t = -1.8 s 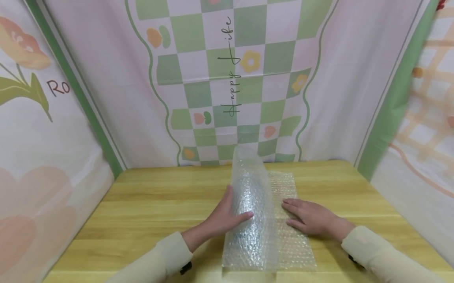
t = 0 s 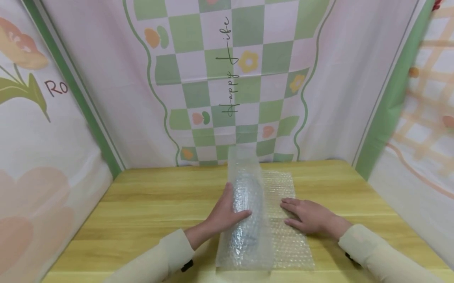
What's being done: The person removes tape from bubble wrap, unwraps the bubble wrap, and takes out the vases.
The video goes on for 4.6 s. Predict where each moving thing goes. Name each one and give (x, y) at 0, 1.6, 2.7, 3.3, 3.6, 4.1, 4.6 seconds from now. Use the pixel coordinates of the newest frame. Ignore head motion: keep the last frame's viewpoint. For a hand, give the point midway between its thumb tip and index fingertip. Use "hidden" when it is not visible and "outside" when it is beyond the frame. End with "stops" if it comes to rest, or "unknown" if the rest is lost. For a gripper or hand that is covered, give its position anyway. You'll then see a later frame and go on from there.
left hand: (249, 196) (243, 195) (256, 197) (254, 198) (252, 198) (242, 194) (230, 193)

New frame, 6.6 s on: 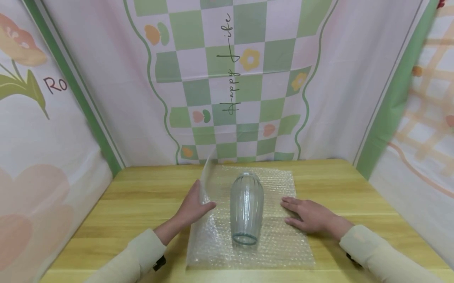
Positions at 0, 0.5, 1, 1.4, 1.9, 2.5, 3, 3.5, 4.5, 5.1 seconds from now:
clear bubble wrap sheet: (246, 216) (245, 216) (244, 216) (243, 216) (240, 216) (238, 216) (235, 216) stops
left hand: (215, 191) (211, 190) (210, 189) (202, 192) (195, 197) (191, 201) (187, 207) (185, 210) (184, 210) (189, 210)

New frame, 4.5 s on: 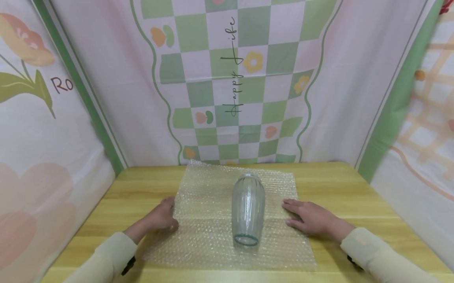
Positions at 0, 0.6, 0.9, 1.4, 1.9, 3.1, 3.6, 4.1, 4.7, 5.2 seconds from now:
left hand: (186, 210) (191, 210) (195, 210) stops
right hand: (294, 213) (294, 212) (294, 213) (294, 213) (294, 213) (286, 194) (278, 181) (270, 180) (263, 184) (259, 185)

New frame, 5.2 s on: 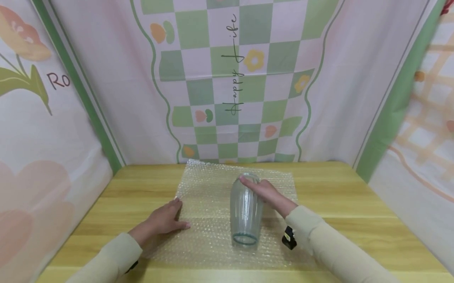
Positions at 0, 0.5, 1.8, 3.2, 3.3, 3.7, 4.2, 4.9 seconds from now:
ribbed clear glass vase: (246, 208) (246, 208) (249, 209) (268, 183) (271, 180) (283, 170) (302, 164) (332, 163)
right hand: (258, 184) (255, 187) (260, 185) (284, 160) (288, 158) (301, 151) (314, 149) (344, 148)

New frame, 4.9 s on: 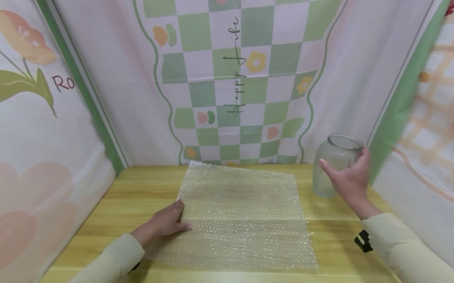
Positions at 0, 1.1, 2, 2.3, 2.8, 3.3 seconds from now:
ribbed clear glass vase: (335, 165) hidden (374, 179) (377, 180) (377, 180) hidden

